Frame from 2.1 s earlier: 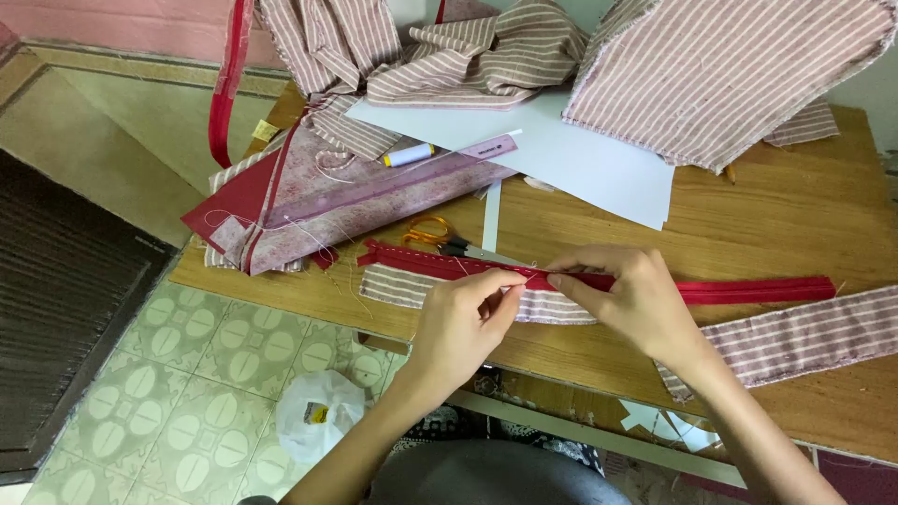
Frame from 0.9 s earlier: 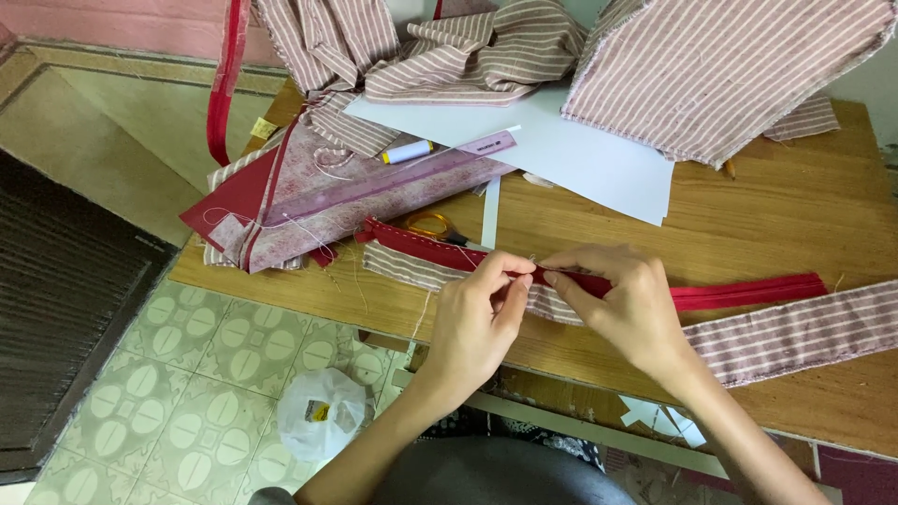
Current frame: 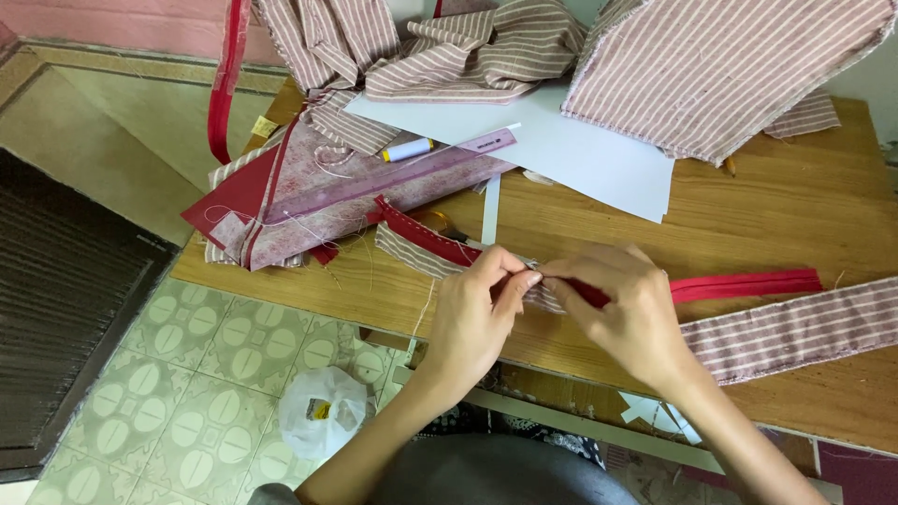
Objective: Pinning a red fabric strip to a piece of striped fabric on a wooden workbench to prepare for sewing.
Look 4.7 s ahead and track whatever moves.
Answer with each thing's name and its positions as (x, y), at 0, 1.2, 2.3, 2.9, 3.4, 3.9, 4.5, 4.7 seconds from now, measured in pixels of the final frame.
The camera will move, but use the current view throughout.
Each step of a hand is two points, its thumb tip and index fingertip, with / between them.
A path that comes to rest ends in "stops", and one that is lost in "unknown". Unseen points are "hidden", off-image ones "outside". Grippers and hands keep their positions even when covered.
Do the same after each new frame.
red zipper stitched to striped fabric strip: (544, 285) (556, 313) (559, 303) (558, 308) (569, 303) (584, 266) (583, 273) (584, 276)
sewing needle with white thread: (533, 272) (173, 74) (542, 290) (546, 294) (566, 296) (140, 200) (578, 267) (579, 270)
left hand: (531, 274)/(524, 281) (173, 74)/(185, 76) (519, 283)/(534, 285) (537, 290)/(546, 294) (559, 293)/(559, 298) (121, 199)/(134, 205) (559, 283)/(566, 276) (563, 280)/(575, 277)
right hand: (554, 285)/(543, 276) (574, 306)/(559, 297) (566, 294)/(561, 285) (559, 301)/(559, 294) (560, 299)/(558, 292) (604, 263)/(606, 256) (599, 267)/(596, 268) (598, 270)/(596, 270)

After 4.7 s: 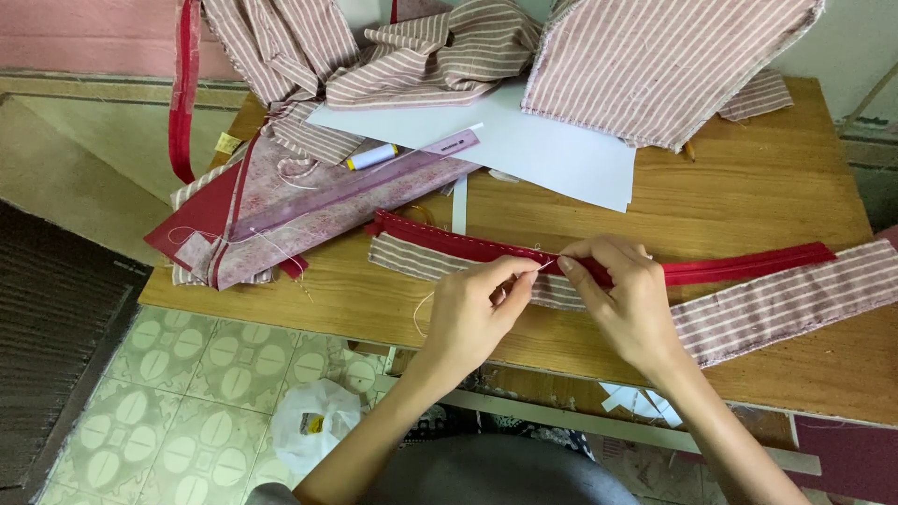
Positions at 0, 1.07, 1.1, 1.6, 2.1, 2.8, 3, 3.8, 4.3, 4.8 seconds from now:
red zipper stitched to striped fabric strip: (550, 271) (547, 275) (547, 275) (553, 278) (566, 294) (563, 280) (562, 280) (561, 287) (562, 281) (558, 270)
sewing needle with white thread: (544, 265) (538, 268) (539, 266) (456, 200) (183, 102) (554, 265) (554, 265) (557, 274) (563, 268) (424, 174)
left hand: (529, 276)/(540, 272) (533, 271)/(532, 260) (534, 269)/(531, 259) (444, 182)/(462, 200) (175, 112)/(195, 111) (544, 258)/(551, 261) (544, 258)/(551, 259) (549, 265)/(559, 269) (553, 273)/(559, 260) (422, 181)/(439, 179)
right hand: (565, 263)/(562, 264) (557, 277)/(554, 278) (560, 276)/(556, 278) (568, 283)/(569, 277) (592, 286)/(577, 277) (577, 274)/(576, 268) (576, 273)/(575, 266) (575, 274)/(575, 266) (563, 271)/(563, 268) (571, 260)/(566, 253)

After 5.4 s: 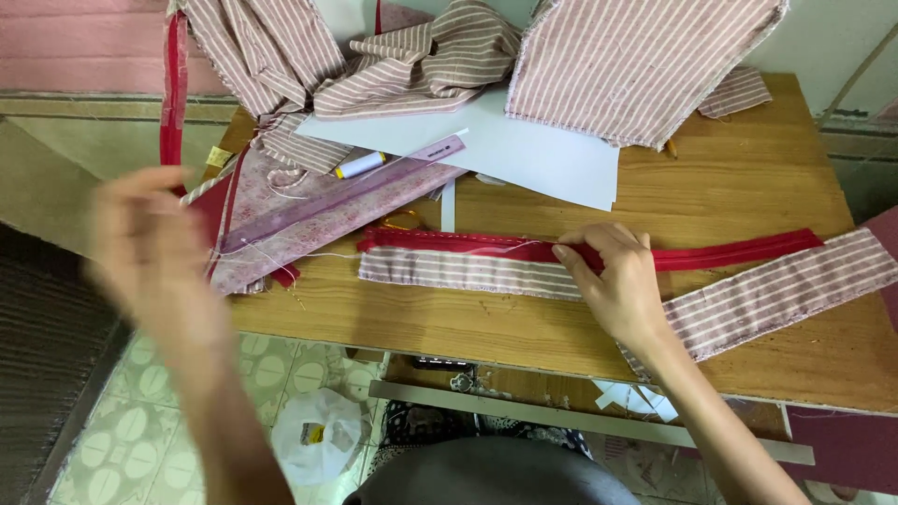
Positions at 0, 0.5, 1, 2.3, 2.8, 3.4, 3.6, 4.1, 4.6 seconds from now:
red zipper stitched to striped fabric strip: (547, 258) (545, 265) (544, 267) (555, 287) (548, 271) (549, 276) (551, 275) (562, 266) (564, 268)
sewing needle with white thread: (175, 189) (537, 261) (536, 259) (247, 109) (366, 129) (527, 268) (487, 246) (255, 229) (188, 200)
left hand: (175, 192)/(179, 182) (526, 276)/(531, 270) (524, 268)/(534, 263) (239, 107)/(244, 127) (377, 164)/(391, 129) (527, 266)/(522, 279) (483, 244)/(490, 255) (241, 229)/(267, 228) (169, 204)/(176, 207)
right hand: (560, 253)/(561, 244) (557, 257)/(559, 255) (558, 258)/(560, 258) (575, 281)/(573, 281) (561, 268)/(561, 267) (560, 273)/(562, 273) (564, 272)/(567, 272) (592, 265)/(584, 256) (593, 266)/(588, 258)

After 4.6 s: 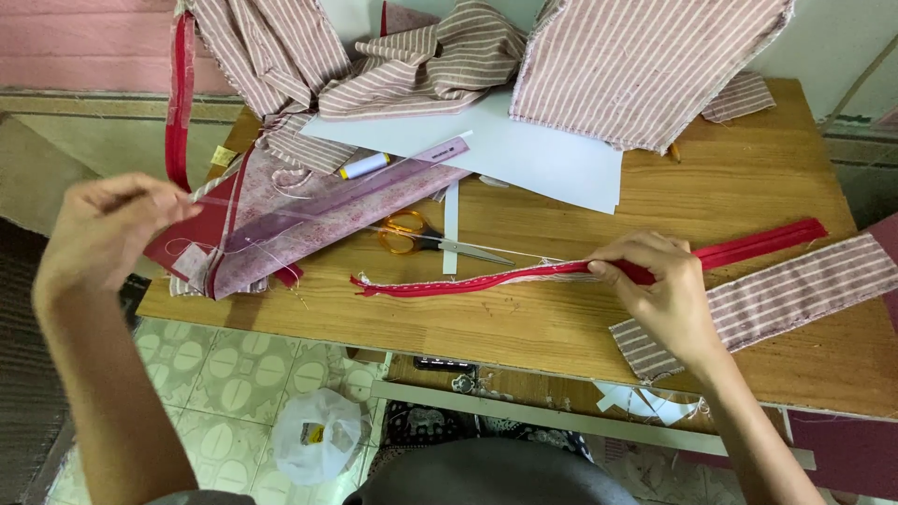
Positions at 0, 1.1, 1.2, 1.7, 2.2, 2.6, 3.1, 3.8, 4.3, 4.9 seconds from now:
red zipper stitched to striped fabric strip: (568, 269) (555, 279) (556, 279) (557, 282) (552, 283) (550, 281) (550, 271) (541, 262) (545, 265) (548, 268)
sewing needle with white thread: (195, 198) (548, 266) (551, 266) (552, 268) (541, 263) (496, 233) (424, 185) (483, 255) (534, 258) (545, 261)
left hand: (177, 202)/(183, 205) (539, 258)/(547, 259) (539, 264)/(548, 264) (541, 264)/(552, 262) (530, 246)/(544, 251) (539, 254)/(558, 234) (446, 199)/(440, 184) (461, 258)/(476, 248) (520, 271)/(528, 269) (536, 259)/(532, 258)
right hand: (597, 268)/(592, 260) (568, 274)/(566, 267) (570, 273)/(567, 269) (569, 273)/(570, 268) (566, 274)/(563, 271) (556, 274)/(554, 269) (563, 263)/(561, 258) (553, 257)/(551, 250) (557, 259)/(556, 253) (556, 271)/(556, 265)

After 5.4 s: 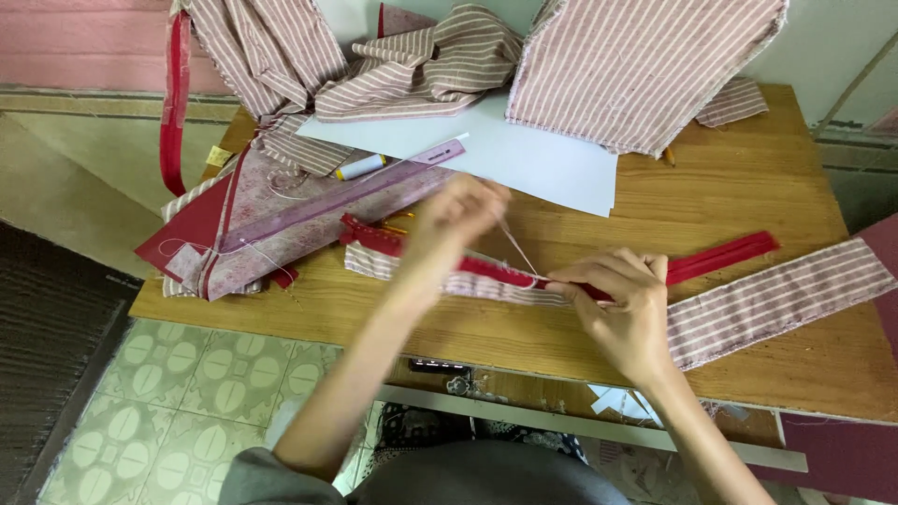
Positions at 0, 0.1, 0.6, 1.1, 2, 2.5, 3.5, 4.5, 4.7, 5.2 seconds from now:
red zipper stitched to striped fabric strip: (540, 286) (546, 289) (543, 290) (545, 286) (540, 292) (551, 285) (557, 274) stops
sewing needle with white thread: (491, 189) (406, 155) (304, 107) (535, 276) (536, 282) (558, 268) (547, 262) (547, 266) (547, 265) (548, 246)
left hand: (509, 204)/(504, 202) (417, 143)/(435, 169) (288, 138)/(303, 108) (523, 266)/(527, 274) (522, 285)/(525, 294) (547, 271)/(544, 272) (530, 271)/(539, 269) (540, 271)/(540, 280) (538, 274)/(545, 263) (550, 227)/(556, 234)
right hand: (556, 283)/(556, 281) (562, 287)/(565, 287) (561, 296)/(555, 282) (554, 287)/(552, 278) (542, 289)/(537, 284) (546, 279)/(546, 269) (571, 267)/(568, 265) (570, 271)/(565, 265) (563, 279)/(563, 273) (572, 270)/(573, 269)

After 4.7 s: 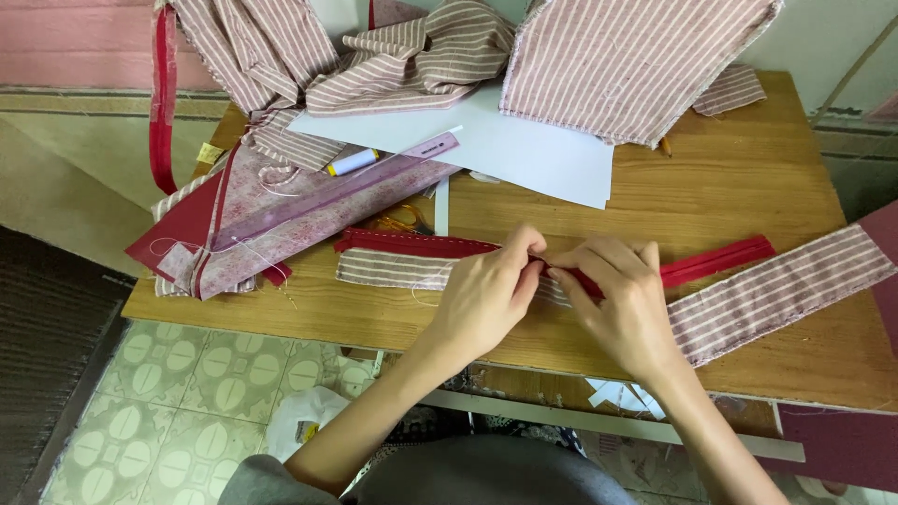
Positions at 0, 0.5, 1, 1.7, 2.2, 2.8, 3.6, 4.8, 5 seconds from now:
red zipper stitched to striped fabric strip: (546, 271) (549, 271) (559, 278) (558, 275) (556, 278) (560, 281) (569, 267) (569, 275) (567, 275)
sewing needle with white thread: (540, 260) (540, 240) (171, 73) (551, 259) (549, 262) (562, 268) (263, 133) (561, 264) (560, 265)
left hand: (531, 269)/(538, 258) (542, 221)/(548, 228) (172, 86)/(192, 88) (533, 253)/(544, 255) (532, 254)/(546, 256) (556, 271)/(561, 264) (262, 179)/(261, 128) (550, 273)/(549, 275) (551, 275)/(548, 282)
right hand: (556, 274)/(556, 267) (565, 264)/(565, 263) (581, 273)/(575, 268) (572, 265)/(574, 263) (573, 265)/(575, 265) (568, 270)/(568, 268) (589, 258)/(591, 252) (582, 264)/(586, 261) (581, 269)/(585, 265)

